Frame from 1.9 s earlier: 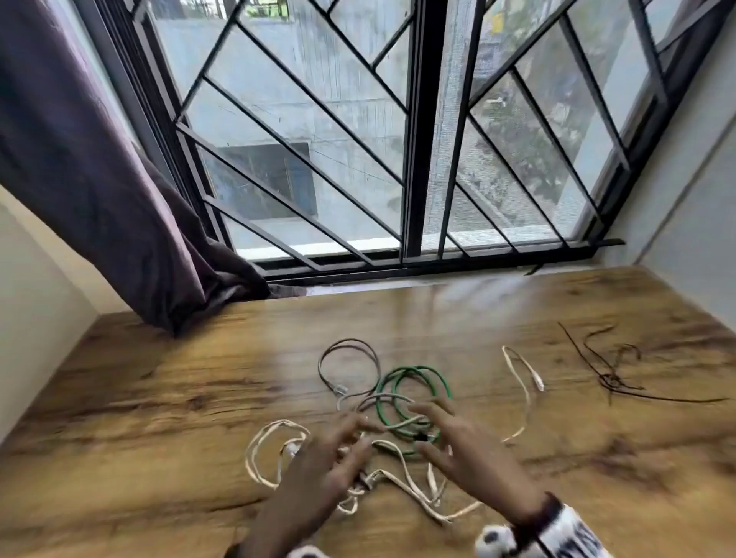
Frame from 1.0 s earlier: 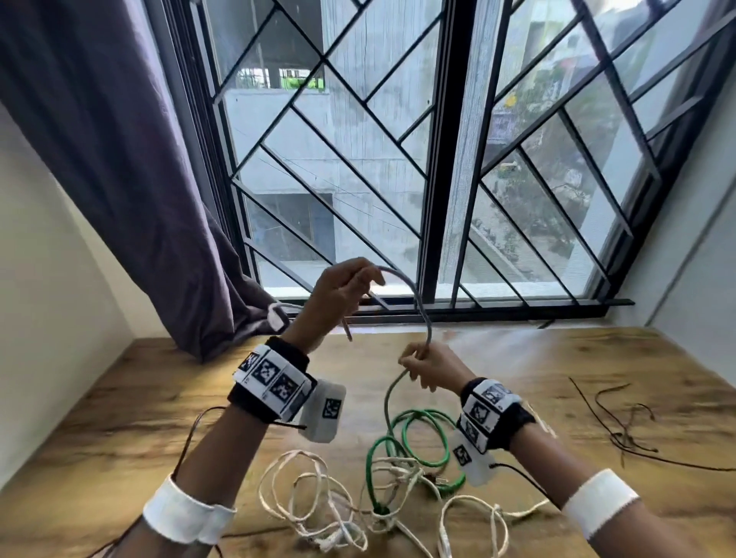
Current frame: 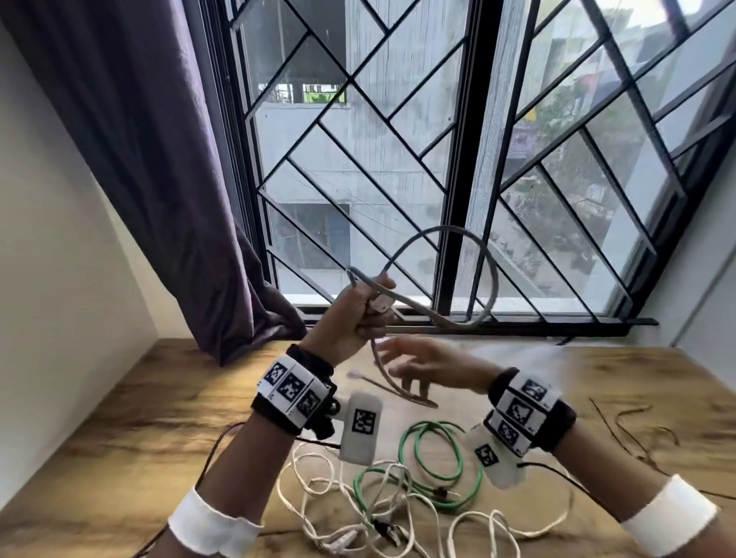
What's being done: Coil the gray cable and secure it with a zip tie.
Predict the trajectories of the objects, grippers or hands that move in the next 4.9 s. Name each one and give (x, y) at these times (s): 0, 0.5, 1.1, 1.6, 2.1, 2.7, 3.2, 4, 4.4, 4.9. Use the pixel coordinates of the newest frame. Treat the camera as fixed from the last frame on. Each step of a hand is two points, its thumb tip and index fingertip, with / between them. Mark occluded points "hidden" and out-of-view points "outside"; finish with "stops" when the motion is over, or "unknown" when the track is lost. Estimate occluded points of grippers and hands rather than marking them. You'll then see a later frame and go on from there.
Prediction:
gray cable: (431, 299) (398, 344) (434, 364) (468, 404) (468, 405) (433, 322) (426, 345) (387, 375) (503, 372) (432, 347)
left hand: (386, 286)/(386, 291) (367, 308)/(374, 315) (430, 323)/(423, 328) (430, 357)/(427, 366) (437, 328)/(422, 320) (377, 335)/(378, 347) (413, 336)/(409, 358) (331, 302)/(343, 293) (412, 331)/(415, 352) (400, 343)/(369, 361)
right hand: (391, 357)/(376, 340) (492, 347)/(482, 350) (477, 279)/(477, 303) (486, 375)/(478, 380) (437, 377)/(428, 371) (504, 304)/(496, 305) (430, 328)/(435, 317) (385, 378)/(373, 358) (410, 372)/(430, 357) (453, 327)/(452, 335)

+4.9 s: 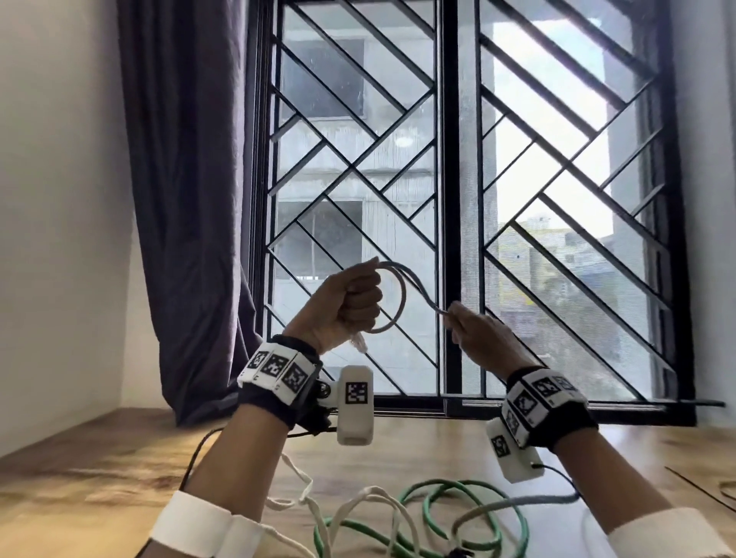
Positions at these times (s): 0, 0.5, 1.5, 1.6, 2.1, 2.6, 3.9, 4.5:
gray cable: (420, 293) (384, 320) (408, 312) (407, 319) (411, 282) (424, 294) (385, 301) (351, 320)
left hand: (380, 262)/(347, 287) (359, 242)/(369, 261) (382, 298)/(349, 323) (366, 320)/(329, 325) (373, 312)/(350, 337) (369, 281)/(347, 305) (359, 248)/(353, 270) (366, 292)/(364, 307)
right hand: (449, 318)/(450, 328) (389, 361)/(391, 365) (432, 312)/(434, 317) (437, 328)/(430, 330) (441, 292)/(430, 295) (427, 348)/(443, 365) (449, 356)/(432, 356) (428, 326)/(438, 343)

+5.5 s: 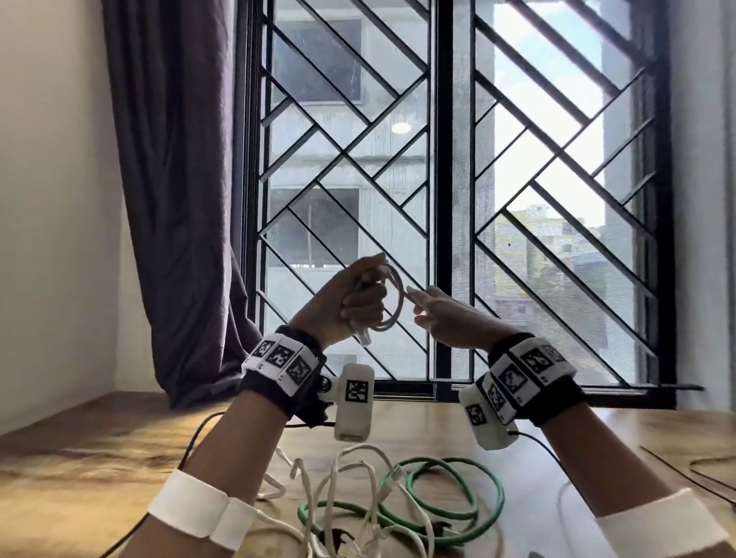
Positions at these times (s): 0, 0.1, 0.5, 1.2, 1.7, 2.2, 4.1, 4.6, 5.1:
gray cable: (382, 297) (388, 308) (400, 338) (402, 314) (393, 293) (401, 279) (510, 327) (586, 359) (595, 371)
left hand: (392, 257)/(374, 282) (407, 283)/(373, 299) (416, 323)/(375, 322) (400, 265)/(387, 290) (373, 250)/(364, 276) (375, 244)/(388, 258) (512, 294)/(532, 320) (562, 314)/(569, 336) (575, 331)/(584, 353)
right hand: (415, 316)/(403, 285) (427, 310)/(414, 271) (411, 313)/(393, 280) (414, 268)/(401, 272) (414, 298)/(405, 312) (415, 296)/(406, 293) (533, 300)/(512, 335) unknown

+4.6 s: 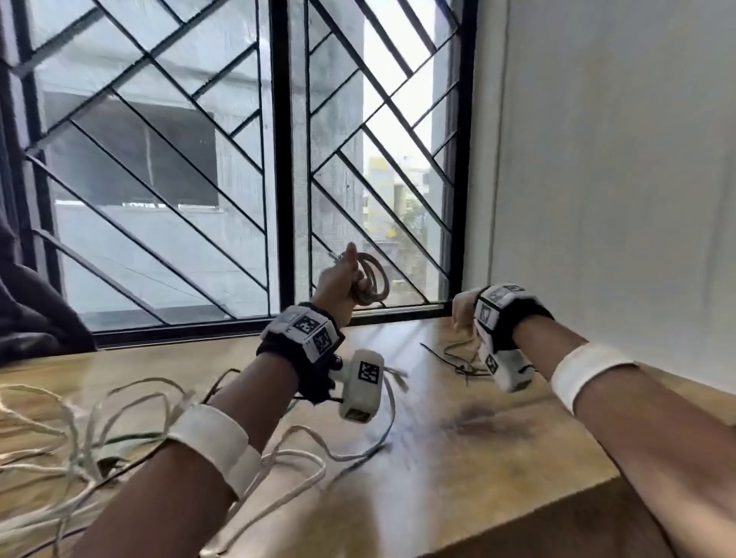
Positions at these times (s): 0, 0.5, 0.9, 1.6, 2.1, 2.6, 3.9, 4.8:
gray cable: (366, 280) (380, 290) (362, 277) (169, 281) (114, 284) (139, 298) (110, 292) (178, 308)
black zip tie: (453, 350) (455, 351) (444, 299) (176, 233) (182, 299) (184, 315) (185, 322) (188, 255)
left hand: (351, 245)/(354, 262) (368, 259)/(372, 276) (352, 252)/(354, 267) (150, 247)/(147, 283) (76, 248)/(96, 282) (112, 255)/(129, 287) (60, 253)/(90, 290) (161, 273)/(177, 283)

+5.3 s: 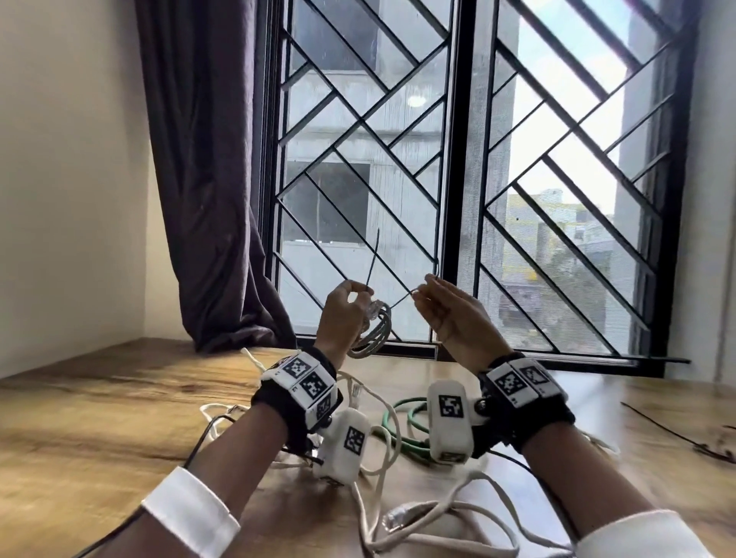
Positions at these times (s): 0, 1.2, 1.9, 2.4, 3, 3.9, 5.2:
gray cable: (370, 329) (375, 322) (419, 331) (407, 358) (403, 325) (388, 337) (383, 332)
black zip tie: (385, 301) (405, 294) (427, 278) (387, 280) (409, 266) (390, 286) (386, 291)
left hand: (366, 294)/(372, 294) (398, 269)/(387, 301) (408, 289)/(402, 312) (410, 292)/(404, 335) (392, 276)/(400, 311) (401, 283)/(399, 299) (384, 280)/(388, 298)
right hand: (431, 282)/(426, 281) (414, 302)/(413, 312) (445, 292)/(436, 298) (409, 280)/(408, 284) (424, 275)/(423, 287) (402, 288)/(401, 297) (400, 294)/(397, 282)

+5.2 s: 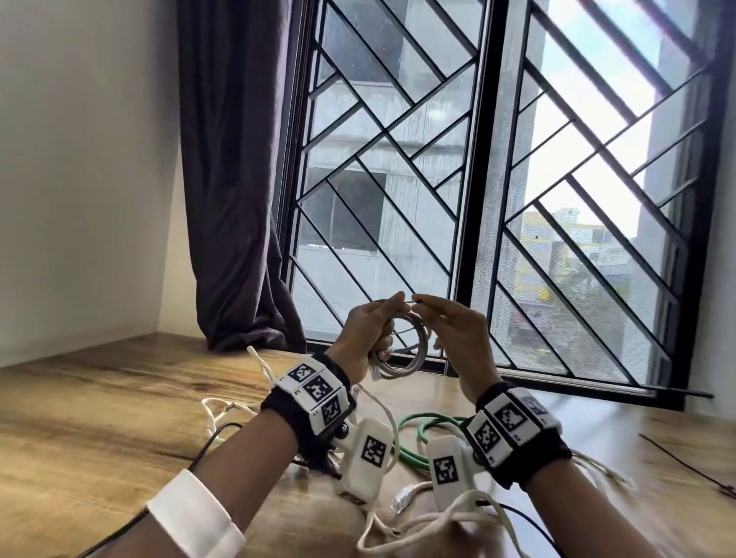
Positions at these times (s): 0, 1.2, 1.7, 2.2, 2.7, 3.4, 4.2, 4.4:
gray cable: (399, 344) (400, 347) (397, 346) (397, 349) (395, 359) (393, 371) stops
black zip tie: (405, 303) (405, 304) (404, 303) (401, 305) (414, 317) (427, 345) (445, 320) (436, 350)
left hand: (403, 292)/(406, 310) (402, 294)/(408, 314) (398, 294)/(402, 311) (403, 297)/(405, 316) (411, 308)/(410, 330) (415, 328)/(420, 338) (416, 335)/(429, 348) (415, 326)/(410, 345)
right hand: (419, 307)/(416, 295) (417, 307)/(411, 298) (416, 310)/(413, 297) (413, 310)/(410, 299) (414, 317)/(415, 317) (426, 311)/(426, 317) (460, 305)/(455, 308) (410, 321)/(401, 325)

